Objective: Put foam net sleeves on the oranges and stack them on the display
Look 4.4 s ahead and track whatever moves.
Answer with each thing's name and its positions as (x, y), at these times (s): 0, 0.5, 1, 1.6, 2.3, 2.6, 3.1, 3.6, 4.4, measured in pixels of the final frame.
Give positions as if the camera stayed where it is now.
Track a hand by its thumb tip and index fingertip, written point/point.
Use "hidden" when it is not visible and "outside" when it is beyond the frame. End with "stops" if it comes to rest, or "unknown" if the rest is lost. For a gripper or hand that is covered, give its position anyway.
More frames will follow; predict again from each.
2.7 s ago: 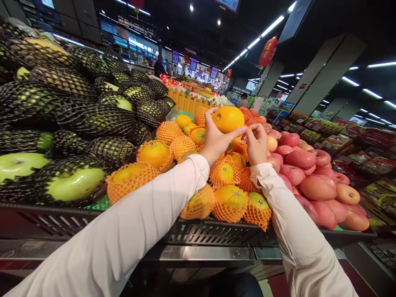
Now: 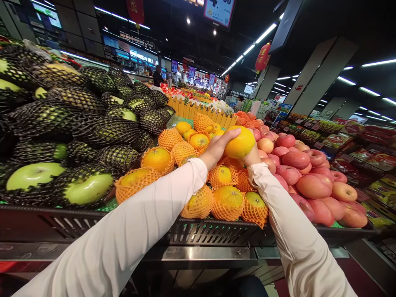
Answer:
orange: (240, 142) (219, 129) (232, 134) (225, 132) (227, 132) (226, 129) (216, 128) (226, 129) (235, 134)
orange foam net sleeve: hidden hidden hidden (234, 124) (235, 122) (234, 122) (229, 130) (236, 122) (239, 123)
left hand: (241, 128)/(243, 135) (228, 121)/(219, 127) (245, 141)/(228, 128) (236, 141)/(219, 126) (236, 128)/(225, 127) (237, 135)/(212, 124) (225, 124)/(211, 126) (238, 139)/(218, 123) (238, 150)/(233, 121)

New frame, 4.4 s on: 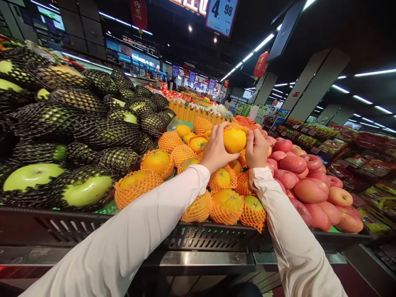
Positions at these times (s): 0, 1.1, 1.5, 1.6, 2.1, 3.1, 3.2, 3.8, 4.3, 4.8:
orange: (235, 139) (233, 141) (222, 133) (227, 136) (237, 139) (231, 143) (231, 144) (232, 143) (236, 143) (240, 141)
orange foam net sleeve: (238, 128) (235, 140) (224, 125) (230, 126) (236, 128) (232, 136) (233, 137) (233, 133) (235, 134) (239, 132)
left hand: (238, 154)/(233, 126) (227, 151)/(235, 129) (236, 136)/(217, 126) (239, 138)/(220, 126) (226, 125)/(226, 132) (226, 134)/(228, 129) (224, 135)/(228, 130) (226, 128)/(228, 131) (220, 136)/(223, 139) (225, 133)/(230, 135)
right hand: (250, 131)/(249, 142) (232, 141)/(238, 149) (225, 151)/(240, 122) (221, 154)/(239, 123) (231, 143)/(239, 131) (221, 153)/(235, 132) (220, 153)/(238, 134) (223, 145)/(234, 135) (234, 138)/(243, 133) (240, 139)/(247, 132)

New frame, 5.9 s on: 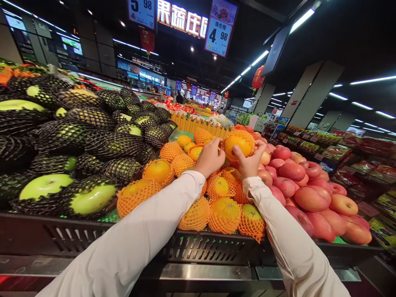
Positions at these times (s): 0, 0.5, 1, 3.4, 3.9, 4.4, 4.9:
orange: (239, 146) (240, 150) (231, 150) (231, 148) (233, 142) (229, 147) (233, 146)
orange foam net sleeve: (239, 139) (239, 141) (231, 142) (231, 147) (233, 142) (230, 145) (234, 145)
left hand: (221, 148)/(225, 145) (227, 148)/(226, 141) (237, 148)/(224, 138) (232, 164)/(228, 134) (237, 149)/(227, 143) (237, 163)/(222, 139) (236, 147)/(230, 142)
right hand: (234, 146)/(253, 143) (247, 144)/(250, 144) (243, 140)/(242, 144) (232, 145)/(229, 145) (239, 147)/(237, 150) (238, 144)/(233, 140) (248, 143)/(235, 139)

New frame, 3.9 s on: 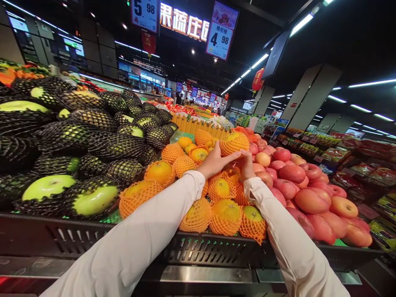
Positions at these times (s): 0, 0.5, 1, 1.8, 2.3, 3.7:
orange: (234, 144) (230, 149) (234, 149) (183, 124) (187, 137) (181, 137)
orange foam net sleeve: (234, 144) (231, 147) (235, 148) (183, 124) (187, 137) (181, 137)
orange foam net sleeve: hidden hidden hidden (231, 150) (231, 149) (247, 150)
left hand: (238, 151)/(228, 145) (238, 165)/(223, 141) (238, 149)/(231, 144) (196, 132)/(173, 121) (193, 143)/(176, 130) unknown
right hand: (240, 149)/(238, 152) (239, 146)/(234, 142) (249, 145)/(236, 141) (243, 144)/(240, 142) (232, 149)/(240, 144) (241, 151)/(248, 149)

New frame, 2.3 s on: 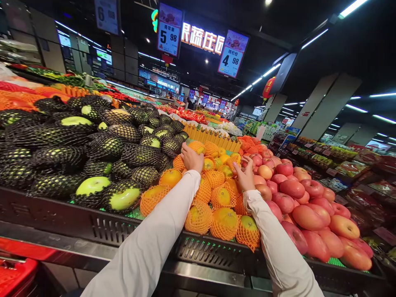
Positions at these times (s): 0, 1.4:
orange foam net sleeve: (234, 163) (248, 163)
right hand: (234, 163)/(242, 158) (243, 165)/(249, 162)

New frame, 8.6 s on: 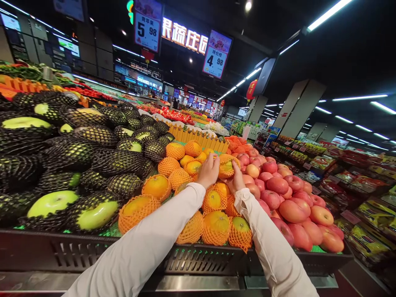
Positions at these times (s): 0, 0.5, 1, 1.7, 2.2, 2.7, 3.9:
orange: (226, 167) (227, 164) (222, 162) (216, 159) (227, 164) (231, 168) (221, 162)
orange foam net sleeve: (227, 163) (227, 161) (217, 158) (217, 158) (227, 162) (229, 166) (220, 161)
left hand: (220, 159)/(219, 159) (229, 163)/(220, 161) unknown
right hand: (232, 160)/(225, 159) (232, 166)/(227, 162) (228, 162)/(229, 161) (228, 162)/(229, 162) (235, 158)/(233, 163) (236, 158)/(234, 162) (215, 174)/(228, 151)

